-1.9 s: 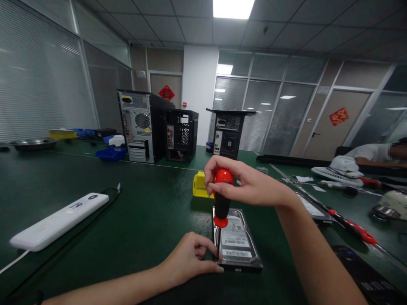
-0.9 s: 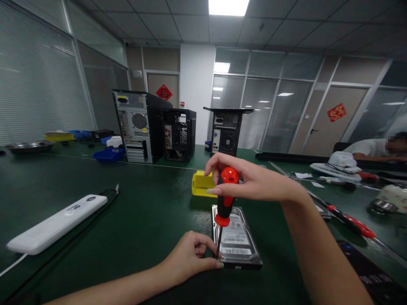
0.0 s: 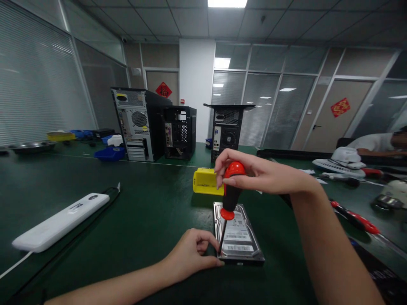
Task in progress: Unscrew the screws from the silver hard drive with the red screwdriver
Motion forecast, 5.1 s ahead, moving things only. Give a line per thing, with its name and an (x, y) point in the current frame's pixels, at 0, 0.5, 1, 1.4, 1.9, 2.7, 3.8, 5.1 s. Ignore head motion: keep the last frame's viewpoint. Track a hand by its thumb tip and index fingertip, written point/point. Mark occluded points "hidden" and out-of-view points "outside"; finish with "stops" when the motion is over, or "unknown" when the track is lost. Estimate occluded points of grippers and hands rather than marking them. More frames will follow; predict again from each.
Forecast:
right hand: (227, 184)/(219, 175) (228, 181)/(218, 172) (233, 197)/(219, 174) (228, 200)/(217, 172) (228, 185)/(221, 184) (229, 181)/(216, 171) (226, 184)/(211, 168) (228, 186)/(208, 172)

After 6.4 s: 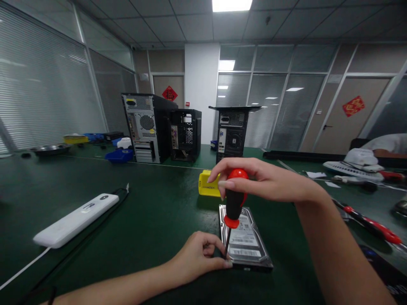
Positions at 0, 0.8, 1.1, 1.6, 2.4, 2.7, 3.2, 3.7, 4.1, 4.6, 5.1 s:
right hand: (222, 187)/(209, 182) (222, 189)/(216, 176) (233, 209)/(223, 179) (221, 198)/(217, 194) (224, 194)/(216, 177) (227, 202)/(214, 177) (223, 180)/(212, 178) (230, 181)/(218, 171) (229, 185)/(219, 181) (231, 192)/(218, 175) (230, 190)/(220, 176)

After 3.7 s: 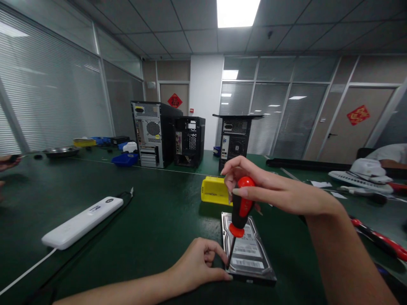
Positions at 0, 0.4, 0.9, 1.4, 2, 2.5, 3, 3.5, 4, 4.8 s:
right hand: (234, 188)/(222, 178) (233, 192)/(223, 188) (235, 199)/(222, 181) (234, 197)/(224, 182) (232, 189)/(225, 182) (231, 187)/(227, 180) (238, 193)/(228, 180) (235, 203)/(223, 189) (233, 201)/(221, 189) (232, 207)/(221, 179)

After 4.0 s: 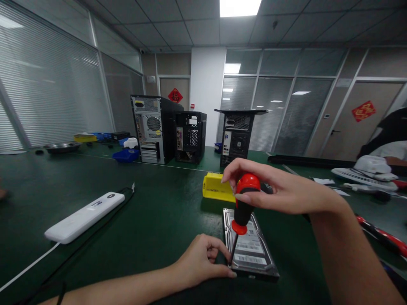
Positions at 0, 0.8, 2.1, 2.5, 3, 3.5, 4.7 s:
right hand: (238, 200)/(226, 187) (237, 206)/(226, 177) (233, 200)/(228, 192) (231, 195)/(224, 185) (232, 194)/(220, 177) (239, 206)/(222, 174) (238, 184)/(228, 180)

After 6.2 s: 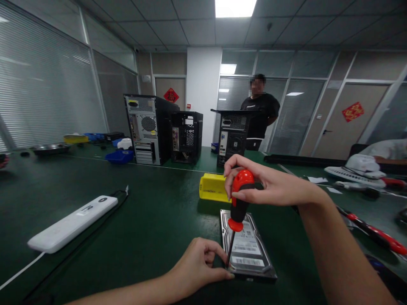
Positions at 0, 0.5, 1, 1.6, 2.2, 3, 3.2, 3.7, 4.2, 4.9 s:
left hand: (235, 281)/(229, 268) (234, 290)/(225, 265) (234, 284)/(223, 265) (235, 289)/(226, 266) (236, 286)/(228, 267) (237, 288)/(228, 269) (236, 287)/(227, 269) (235, 286)/(228, 268) (237, 286)/(228, 268) (238, 283)/(229, 271)
right hand: (235, 199)/(226, 178) (237, 204)/(229, 181) (234, 198)/(231, 190) (236, 207)/(231, 182) (232, 196)/(224, 180) (232, 190)/(228, 183) (232, 190)/(225, 181) (234, 194)/(224, 179) (232, 198)/(221, 179) (236, 208)/(230, 185)

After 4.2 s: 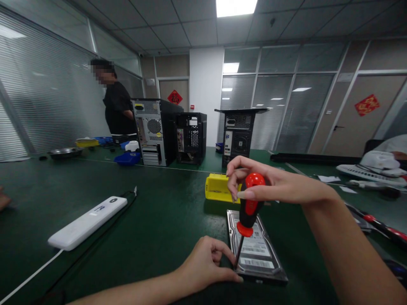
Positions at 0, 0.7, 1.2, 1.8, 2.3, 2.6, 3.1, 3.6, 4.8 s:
red and black screwdriver: (248, 216) (244, 215) (244, 218) (244, 219) (244, 218) (242, 215) (245, 217) (244, 219) (242, 222)
right hand: (240, 198)/(229, 179) (245, 208)/(238, 185) (248, 208)/(239, 185) (238, 205)/(240, 200) (251, 211)/(241, 188) (248, 194)/(233, 187) (245, 198)/(232, 190) (248, 205)/(236, 185) (252, 212)/(239, 193)

